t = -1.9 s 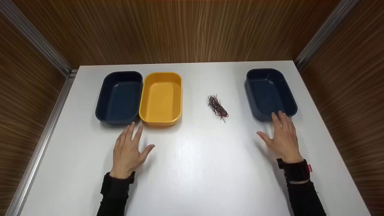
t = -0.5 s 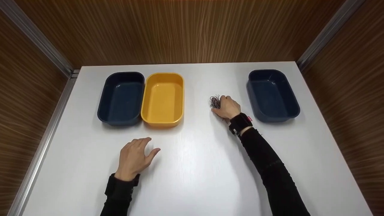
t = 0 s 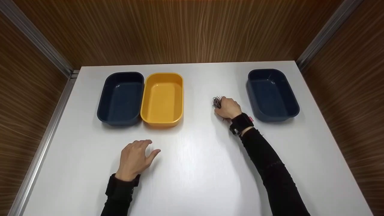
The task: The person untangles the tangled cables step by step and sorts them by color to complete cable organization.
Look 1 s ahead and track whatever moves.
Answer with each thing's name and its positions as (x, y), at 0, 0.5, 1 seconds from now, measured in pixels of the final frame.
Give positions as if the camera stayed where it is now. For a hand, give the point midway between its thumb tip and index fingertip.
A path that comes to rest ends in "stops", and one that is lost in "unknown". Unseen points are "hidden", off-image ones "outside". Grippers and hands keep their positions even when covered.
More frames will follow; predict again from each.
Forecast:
bundle of tangled red, black and white cables: (218, 104) (220, 105) (213, 113)
left hand: (159, 145) (165, 139) (190, 121)
right hand: (223, 106) (222, 105) (214, 113)

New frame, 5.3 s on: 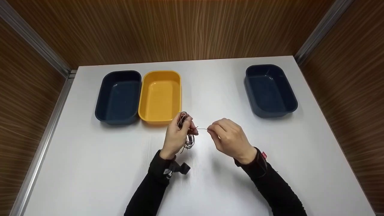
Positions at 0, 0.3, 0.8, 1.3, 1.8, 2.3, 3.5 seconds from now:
bundle of tangled red, black and white cables: (187, 130) (183, 127) (182, 129) (178, 126) (172, 125) (185, 130) (168, 124)
thin white cable: (202, 128) (201, 130) (201, 133) (199, 133) (198, 133) (210, 127) (203, 112)
left hand: (195, 118) (190, 115) (191, 116) (187, 115) (183, 113) (198, 127) (181, 117)
right hand: (212, 128) (212, 131) (215, 130) (219, 132) (220, 132) (233, 116) (235, 110)

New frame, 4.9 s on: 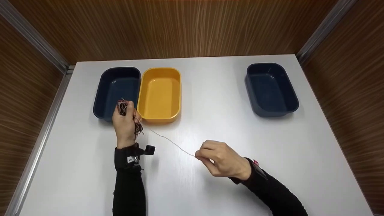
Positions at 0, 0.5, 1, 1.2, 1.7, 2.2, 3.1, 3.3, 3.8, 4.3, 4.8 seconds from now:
bundle of tangled red, black and white cables: (129, 116) (130, 116) (128, 115) (132, 115) (142, 114) (146, 115) (152, 116) (152, 116) (154, 117) (156, 117) (167, 120)
thin white cable: (169, 139) (175, 130) (208, 103) (225, 97) (269, 82) (280, 82) (261, 85) (260, 85) (265, 90) stops
left hand: (135, 102) (136, 102) (134, 102) (140, 102) (151, 103) (157, 105) (164, 106) (164, 107) (166, 107) (168, 107) (179, 111)
right hand: (200, 157) (215, 142) (248, 116) (258, 109) (290, 95) (297, 92) (272, 106) (272, 106) (273, 106) (274, 103) (262, 100)

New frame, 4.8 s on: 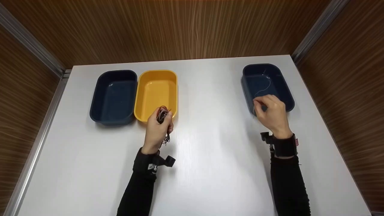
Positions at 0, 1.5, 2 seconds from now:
bundle of tangled red, black and white cables: (163, 122) (188, 129) (180, 127)
left hand: (175, 113) (202, 128) (193, 120)
right hand: (258, 100) (202, 126) (203, 124)

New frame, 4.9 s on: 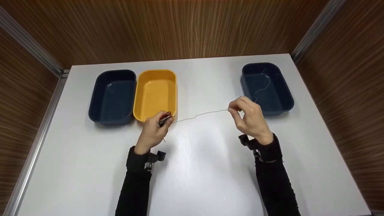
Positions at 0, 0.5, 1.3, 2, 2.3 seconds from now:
bundle of tangled red, black and white cables: (164, 122) (175, 130) (171, 128) (160, 124) (158, 121)
thin white cable: (200, 115) (209, 114) (209, 113) (208, 108) (207, 107)
left hand: (176, 118) (187, 129) (182, 127) (172, 121) (168, 117)
right hand: (233, 108) (240, 101) (242, 98) (251, 94) (253, 93)

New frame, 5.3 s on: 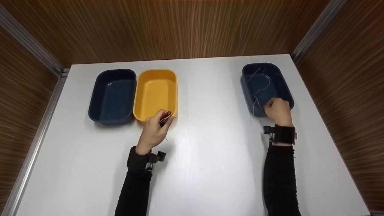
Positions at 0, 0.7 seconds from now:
right hand: (269, 106) (265, 98)

